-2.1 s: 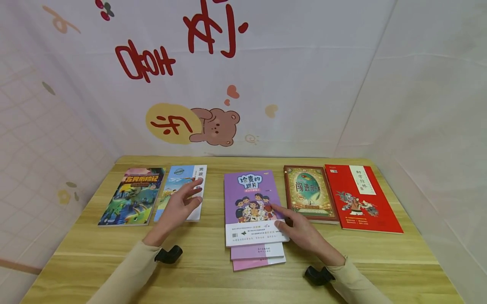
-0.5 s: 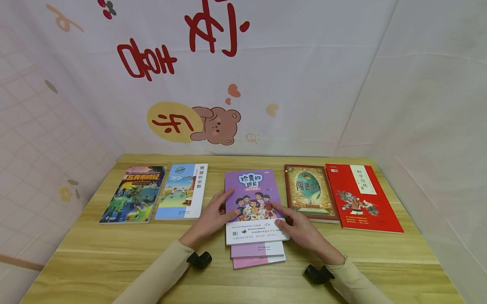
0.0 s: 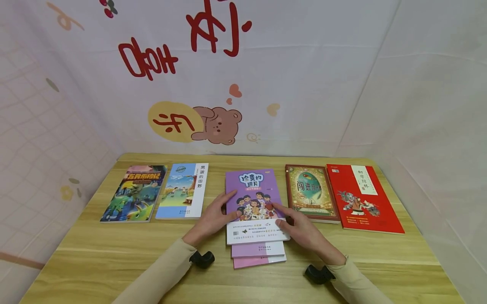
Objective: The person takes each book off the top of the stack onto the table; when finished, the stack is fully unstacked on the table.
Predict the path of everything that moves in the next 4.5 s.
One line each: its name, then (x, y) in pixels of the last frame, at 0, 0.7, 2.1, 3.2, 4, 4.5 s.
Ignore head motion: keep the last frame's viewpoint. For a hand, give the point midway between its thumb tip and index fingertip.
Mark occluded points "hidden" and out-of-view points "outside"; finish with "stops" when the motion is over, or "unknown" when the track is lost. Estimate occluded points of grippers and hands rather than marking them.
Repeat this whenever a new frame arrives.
large purple book with cartoon children: (255, 205) (246, 204) (232, 211) (186, 230) (166, 250) (159, 256)
left hand: (238, 202) (227, 198) (216, 201) (170, 217) (150, 234) (143, 240)

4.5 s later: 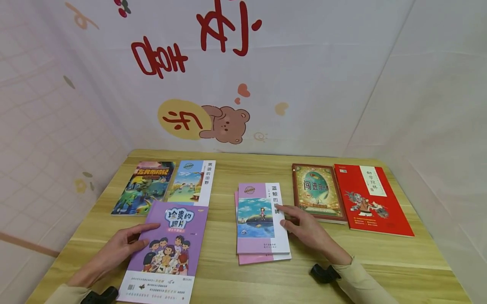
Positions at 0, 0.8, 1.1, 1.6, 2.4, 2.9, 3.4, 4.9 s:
large purple book with cartoon children: (168, 250) (165, 259) stops
lilac book with blue sea cover: (262, 218) (262, 218) (262, 218) (262, 218) (262, 218) (262, 218) (266, 217) (310, 234)
left hand: (152, 235) (149, 242) (149, 244) (146, 241) (188, 213) (226, 205) (241, 207) (241, 211)
right hand: (279, 216) (279, 216) (279, 216) (279, 216) (279, 216) (278, 215) (275, 217) (323, 226)

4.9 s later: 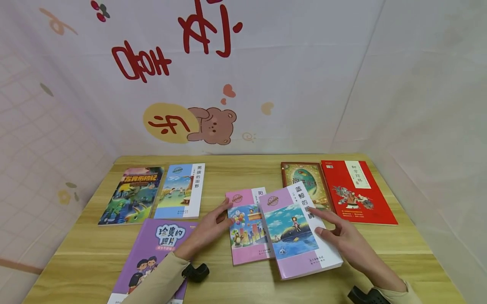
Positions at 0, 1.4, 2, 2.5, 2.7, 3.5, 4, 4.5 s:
lilac book with blue sea cover: (298, 231) (323, 260) stops
pink book with colorful balloon cover: (247, 225) (247, 225) (247, 225) (247, 225) (247, 225) (255, 222) (252, 218) (250, 205)
left hand: (232, 212) (232, 214) (231, 213) (224, 211) (219, 213) (228, 209) (233, 206) (231, 194)
right hand: (313, 221) (342, 253) (340, 254) (304, 226) (286, 221) (269, 220) (268, 219) (265, 207)

